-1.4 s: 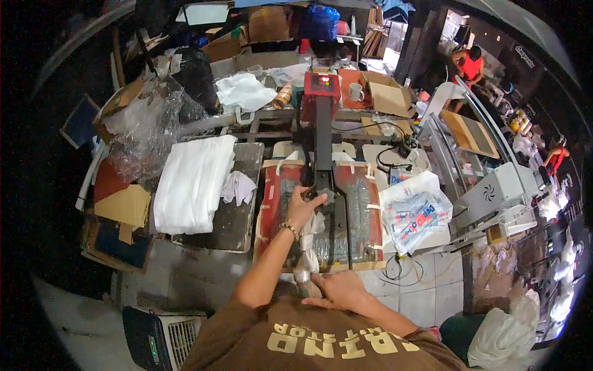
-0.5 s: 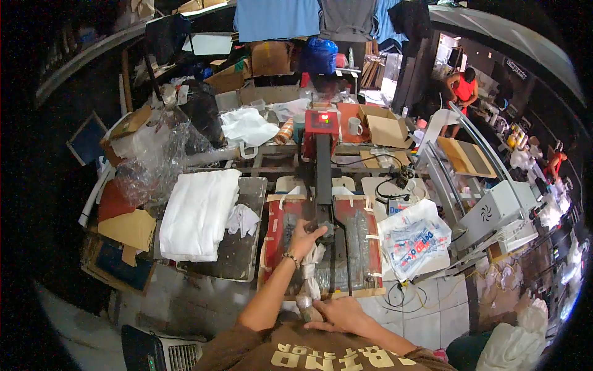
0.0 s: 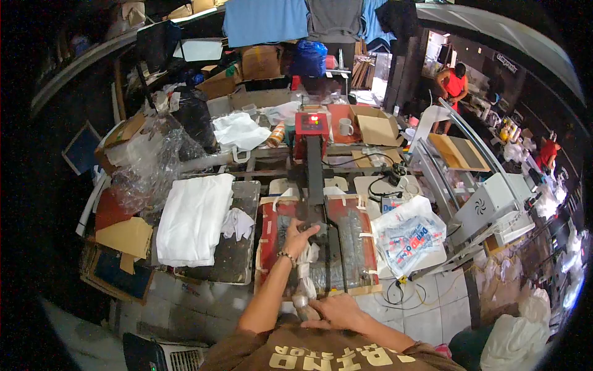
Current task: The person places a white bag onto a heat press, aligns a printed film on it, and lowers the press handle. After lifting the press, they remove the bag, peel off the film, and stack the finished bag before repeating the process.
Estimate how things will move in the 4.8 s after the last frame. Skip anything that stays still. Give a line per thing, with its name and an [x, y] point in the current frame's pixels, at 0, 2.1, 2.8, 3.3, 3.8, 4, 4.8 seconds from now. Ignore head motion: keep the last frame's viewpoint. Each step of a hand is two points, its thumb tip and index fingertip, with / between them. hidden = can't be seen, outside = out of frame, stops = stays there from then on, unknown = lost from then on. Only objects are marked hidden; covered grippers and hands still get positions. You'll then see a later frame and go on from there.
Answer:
heat press upper platen with lever handle: [316, 245] [308, 157] [281, 176] [289, 178] [288, 177] [290, 178] [288, 174]
left hand: [317, 225]/[305, 221] [313, 238]/[308, 224] [274, 145]/[277, 136] [297, 140]/[307, 125] [300, 144]/[314, 123] [301, 146]/[313, 125] [305, 132]/[312, 127]
right hand: [304, 323]/[317, 304] outside [384, 23]/[388, 4] [437, 46]/[431, 27] [402, 53]/[440, 36] [402, 55]/[451, 41] [434, 49]/[439, 34]

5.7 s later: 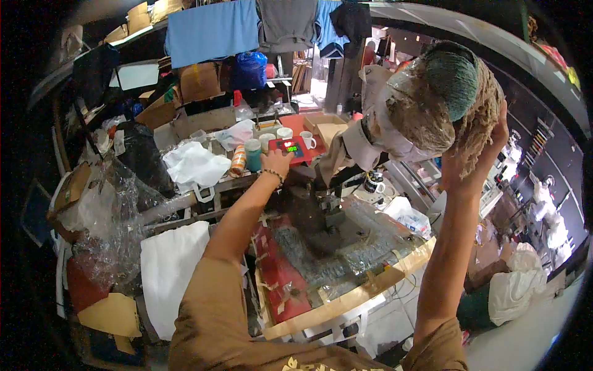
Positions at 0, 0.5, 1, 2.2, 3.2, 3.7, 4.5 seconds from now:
heat press upper platen with lever handle: [335, 246] [333, 244] [333, 245] [340, 245] [334, 229] [327, 209] [318, 180]
left hand: [285, 159]/[290, 154] [275, 176]/[285, 152] [278, 169]/[286, 151] [276, 173]/[286, 152] [262, 178]/[267, 162] unknown
right hand: [494, 112]/[480, 80] [443, 112]/[490, 86] [491, 110]/[478, 67] [483, 70]/[452, 45] [443, 21]/[414, 7] unknown

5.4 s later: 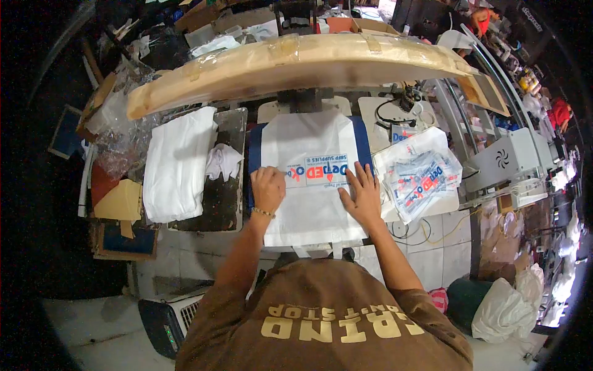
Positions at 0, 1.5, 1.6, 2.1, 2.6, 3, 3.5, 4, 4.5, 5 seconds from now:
heat press upper platen with lever handle: [298, 58] [298, 58] [298, 58] [288, 63] [321, 196] [310, 196] [306, 190] [313, 188] stops
left hand: [282, 173]/[282, 173] [303, 209]/[311, 188] [313, 213]/[336, 196] unknown
right hand: [343, 188]/[350, 169] [343, 189]/[350, 170] [344, 190]/[351, 170] [352, 226]/[359, 205] [453, 205]/[453, 211] [305, 296]/[304, 268] [308, 276]/[314, 255] [298, 288]/[309, 270] [294, 292]/[312, 271] [294, 291]/[309, 265]

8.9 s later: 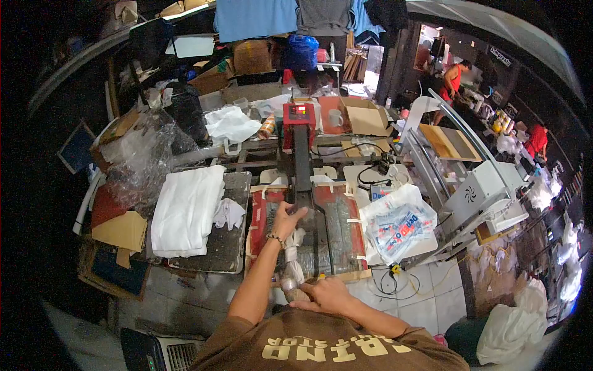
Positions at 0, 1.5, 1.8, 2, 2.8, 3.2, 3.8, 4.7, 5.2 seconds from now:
heat press upper platen with lever handle: [308, 232] hidden hidden [307, 145] [299, 143] stops
white tote bag with printed logo: hidden [306, 233] [306, 233] [306, 233] [304, 226] [304, 230] [308, 243] [212, 225] [196, 198]
crumpled clear plastic sheet: [148, 161] [148, 161] [148, 161] [148, 161] [148, 161] [148, 161] [148, 161] [168, 170] [170, 163]

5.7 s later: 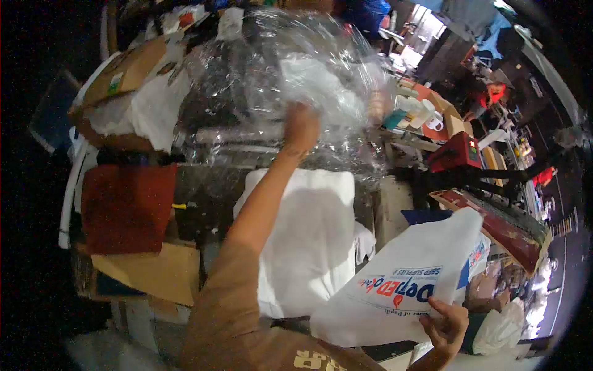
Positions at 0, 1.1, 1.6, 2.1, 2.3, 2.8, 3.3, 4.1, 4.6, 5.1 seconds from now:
white tote bag with printed logo: [403, 286] [153, 218] [156, 244] stops
crumpled clear plastic sheet: [287, 97] [302, 126] [302, 126] [280, 121] [280, 123] [312, 128] [312, 128] [308, 112] [330, 122] [330, 122]
blank white tote bag: [301, 243] [301, 243] [301, 243] [301, 243] [301, 243] [297, 243] [310, 299] [432, 325] [430, 317] [439, 263]
left hand: [313, 119]/[319, 111] [115, 238]/[108, 230] [282, 254]/[272, 234] [300, 250]/[292, 228] [290, 249]/[282, 227] [252, 240]/[237, 238] [288, 341]/[277, 315] [338, 133]/[346, 112] [387, 192]/[390, 191] [432, 263]/[428, 256]
right hand: [422, 324]/[435, 302] [239, 277]/[230, 245] [375, 194]/[416, 172] [294, 147]/[304, 124] [305, 141]/[317, 122] [354, 150]/[357, 143] [343, 293]/[346, 263] [444, 354]/[444, 349] [462, 346]/[457, 340] [463, 304]/[452, 299]

